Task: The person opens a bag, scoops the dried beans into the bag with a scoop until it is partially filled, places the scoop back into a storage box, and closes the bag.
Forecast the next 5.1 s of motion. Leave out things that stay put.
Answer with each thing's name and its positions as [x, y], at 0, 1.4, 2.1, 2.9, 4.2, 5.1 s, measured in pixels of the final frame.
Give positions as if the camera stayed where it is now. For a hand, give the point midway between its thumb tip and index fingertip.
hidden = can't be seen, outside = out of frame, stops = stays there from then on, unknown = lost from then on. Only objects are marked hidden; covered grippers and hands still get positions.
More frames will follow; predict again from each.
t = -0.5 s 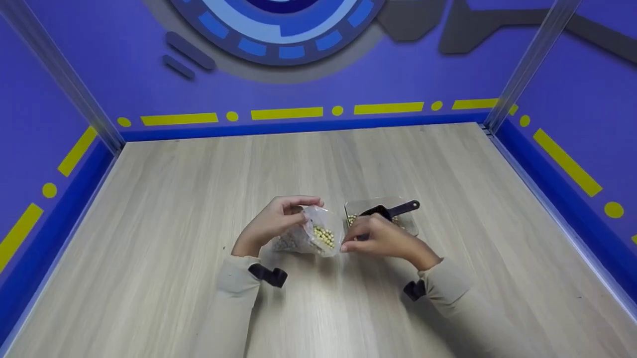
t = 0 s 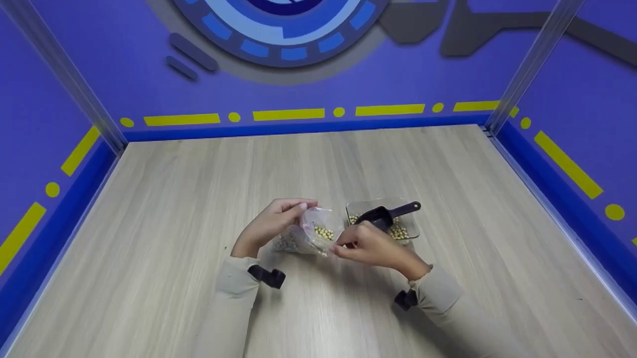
clear zip bag of dried beans: [311, 234] [323, 225] stops
left hand: [316, 210] [306, 197] [312, 202] [310, 202] [320, 204] [323, 204]
right hand: [341, 257] [362, 203] [363, 202] [363, 204] [354, 205] [350, 205]

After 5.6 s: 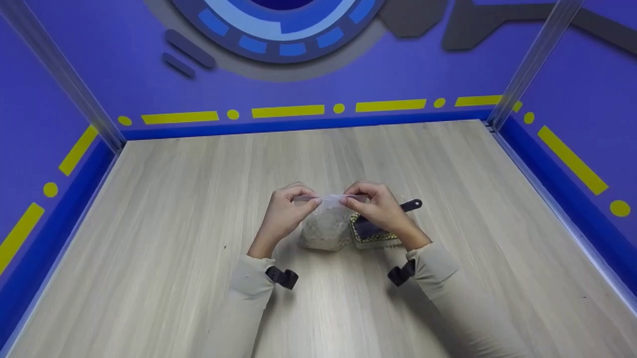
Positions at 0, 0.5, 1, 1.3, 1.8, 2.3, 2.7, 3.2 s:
left hand: [324, 204] [314, 203] [315, 204] [315, 202] [313, 201] [309, 199] [303, 200] [299, 196]
right hand: [346, 205] [341, 204] [334, 205] [339, 204] [349, 203] [353, 202] [350, 200] [349, 191]

